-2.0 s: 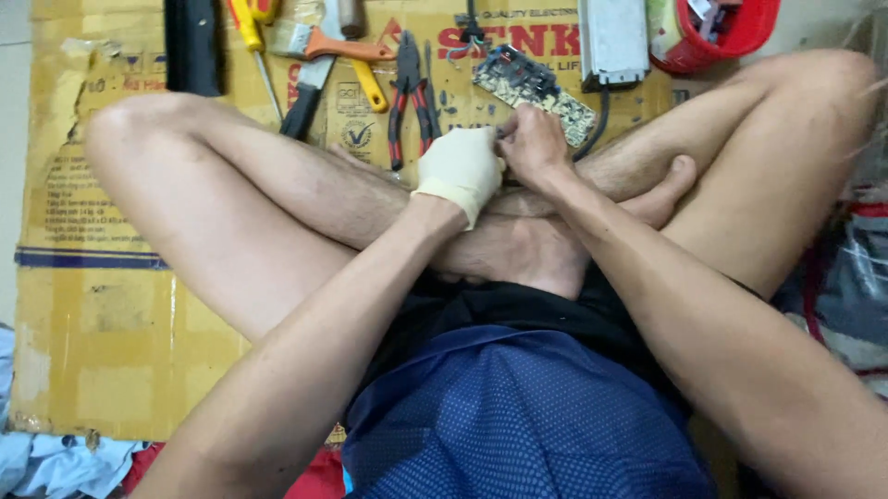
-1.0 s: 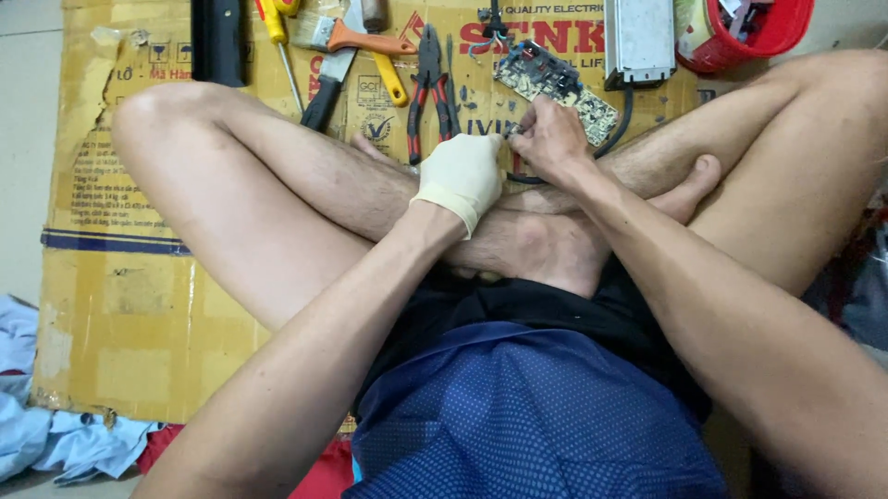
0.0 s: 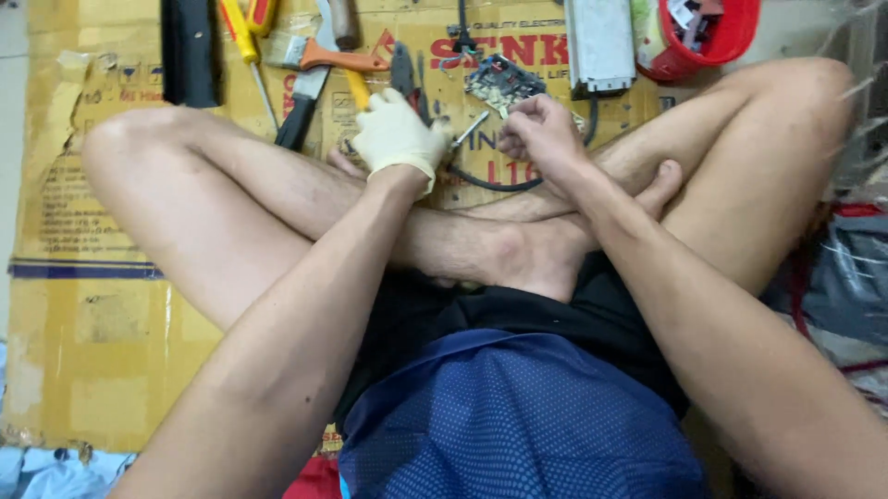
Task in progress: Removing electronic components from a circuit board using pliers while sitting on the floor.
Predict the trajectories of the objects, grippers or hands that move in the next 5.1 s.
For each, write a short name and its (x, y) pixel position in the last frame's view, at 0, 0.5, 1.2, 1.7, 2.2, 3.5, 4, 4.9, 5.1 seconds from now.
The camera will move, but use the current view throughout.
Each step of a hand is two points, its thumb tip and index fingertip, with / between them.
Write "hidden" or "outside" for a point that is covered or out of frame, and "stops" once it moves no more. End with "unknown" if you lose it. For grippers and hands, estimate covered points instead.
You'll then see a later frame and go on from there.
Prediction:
wooden-handled screwdriver: (454, 148) (454, 148) (444, 132) (451, 147) (445, 155) (455, 157) (456, 155) hidden hidden
small electronic component: (505, 130) (535, 98) (486, 135) (479, 120) (481, 125) (481, 137) stops
left hand: (440, 120)/(392, 104) (429, 139)/(393, 124) (452, 138)/(443, 133) (457, 150)/(457, 145) (451, 165)/(449, 149) (459, 164)/(468, 150) (466, 162)/(473, 150) (474, 151)/(481, 147) (469, 156)/(474, 150)
right hand: (510, 123)/(508, 114) (547, 97)/(526, 108) (493, 120)/(489, 140) (481, 123)/(491, 140) (486, 125)/(488, 140) (481, 148)/(481, 134) (486, 145)/(487, 133) stops

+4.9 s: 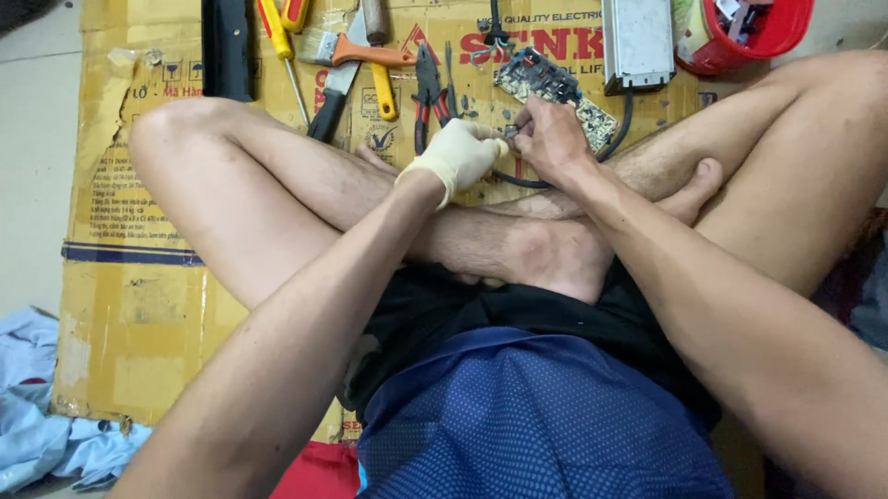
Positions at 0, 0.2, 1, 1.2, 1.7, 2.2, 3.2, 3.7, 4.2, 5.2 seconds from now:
red and black handled pliers: (429, 97) (429, 97) (429, 97) (429, 97) (429, 97) (429, 97) (429, 97) (432, 97) (447, 106) (442, 101)
wooden-handled screwdriver: hidden hidden hidden hidden hidden hidden (454, 134) (481, 146) stops
small electronic component: (509, 132) (508, 131) (510, 128) (509, 131) (509, 130) (508, 130) (520, 120) (535, 109) (549, 95) (560, 88)
left hand: (502, 147)/(508, 143) (496, 152)/(501, 146) (499, 139)/(496, 134) (497, 146)/(494, 139) (493, 149)/(493, 141) (497, 151)/(498, 147) (465, 132)/(470, 122) (451, 125)/(410, 114) (446, 120)/(430, 126) (460, 125)/(432, 131)
right hand: (517, 140)/(515, 130) (513, 143)/(518, 129) (520, 134)/(523, 126) (521, 134)/(514, 122) (512, 134)/(516, 122) (513, 134)/(516, 123) (521, 131)/(525, 124) (543, 100)/(544, 103) (560, 92)/(552, 98) (571, 85)/(574, 88)

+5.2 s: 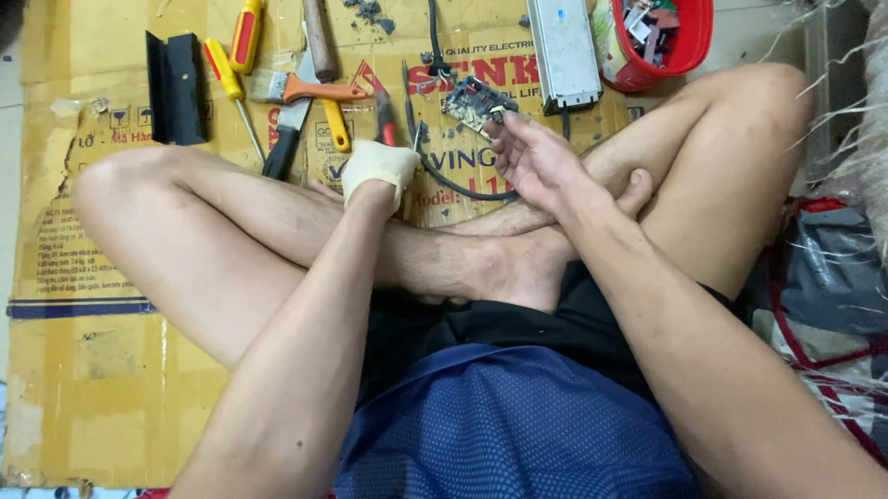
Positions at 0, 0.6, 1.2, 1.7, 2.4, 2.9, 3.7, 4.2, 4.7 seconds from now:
red and black handled pliers: (387, 134) (454, 125) (454, 138) (422, 142) (421, 144) (420, 149) stops
small electronic component: (497, 116) (498, 107) (500, 122) (476, 143) stops
left hand: (408, 155)/(382, 162) (446, 149)/(430, 142) (432, 158)/(427, 136) (421, 160)/(420, 107) (415, 166)/(415, 104) (419, 161)/(412, 129) (423, 168)/(420, 112) (420, 159)/(425, 107) (419, 157)/(421, 105)
right hand: (506, 114)/(510, 116) (508, 113)/(511, 106) (512, 118)/(505, 121) (484, 146)/(480, 143) (480, 143)/(483, 143) (484, 136)/(471, 139) (475, 141)/(455, 154) (477, 154)/(460, 158) (482, 144)/(463, 154)

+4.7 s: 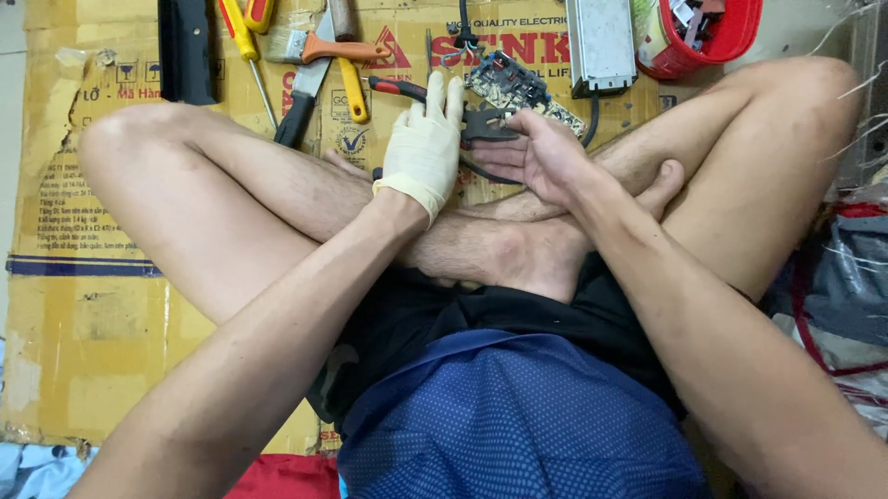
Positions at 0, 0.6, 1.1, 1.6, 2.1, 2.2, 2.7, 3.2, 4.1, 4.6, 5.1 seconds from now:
red and black handled pliers: (444, 126) (442, 127) (440, 131) (441, 133) (441, 130) (440, 130) (439, 135) (477, 75) (511, 70) (462, 117) (426, 104)
small electronic component: (505, 121) (496, 130) (494, 138) (497, 138) (493, 134) (493, 133) (491, 138) (499, 22) (517, 13) (521, 95) (513, 121)
left hand: (445, 132)/(451, 76) (446, 134)/(454, 77) (442, 137)/(457, 81) (446, 132)/(449, 112) (447, 139)/(447, 81) (443, 142)/(445, 79) (444, 135)/(443, 113) (487, 99)/(473, 102) (524, 103)/(519, 104) (471, 141)/(463, 111) (425, 118)/(419, 110)
right hand: (514, 121)/(493, 131) (502, 133)/(487, 149) (502, 142)/(495, 154) (506, 139)/(502, 147) (502, 137)/(493, 144) (501, 137)/(495, 142) (499, 141)/(495, 150) (481, 199)/(468, 162) (462, 183)/(492, 133) (551, 82)/(531, 98) (525, 116)/(521, 117)

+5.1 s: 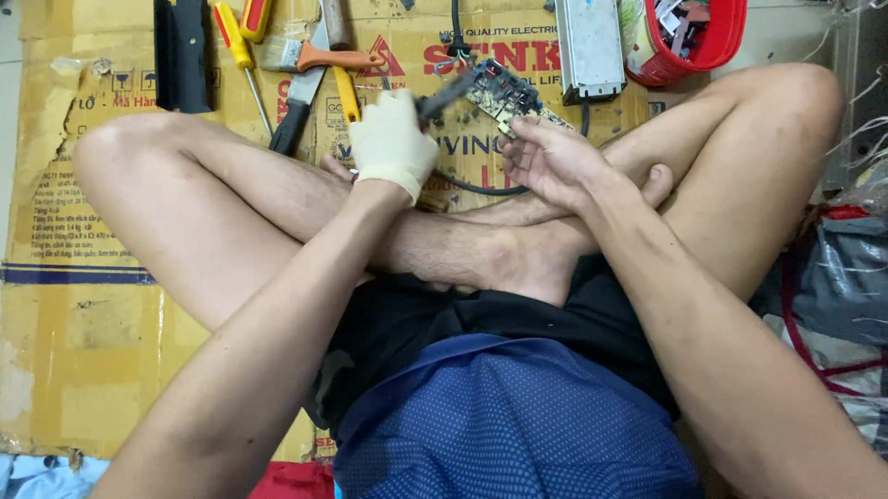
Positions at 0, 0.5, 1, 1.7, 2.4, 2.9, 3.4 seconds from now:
red and black handled pliers: (419, 111) (416, 133) stops
small electronic component: (505, 128) (491, 140) (488, 139) (489, 144) (482, 143) (485, 139) (487, 137)
left hand: (418, 124)/(412, 117) (480, 163)/(489, 143) (482, 157)/(490, 141) (480, 159)/(487, 147) (474, 143)/(485, 135) (485, 156)/(486, 134) (479, 151)/(488, 130)
right hand: (517, 123)/(513, 123) (493, 122)/(501, 138) (495, 129)/(498, 134) (490, 133)/(492, 137) (489, 141)/(485, 157) (493, 137)/(491, 147) (522, 117)/(521, 100)

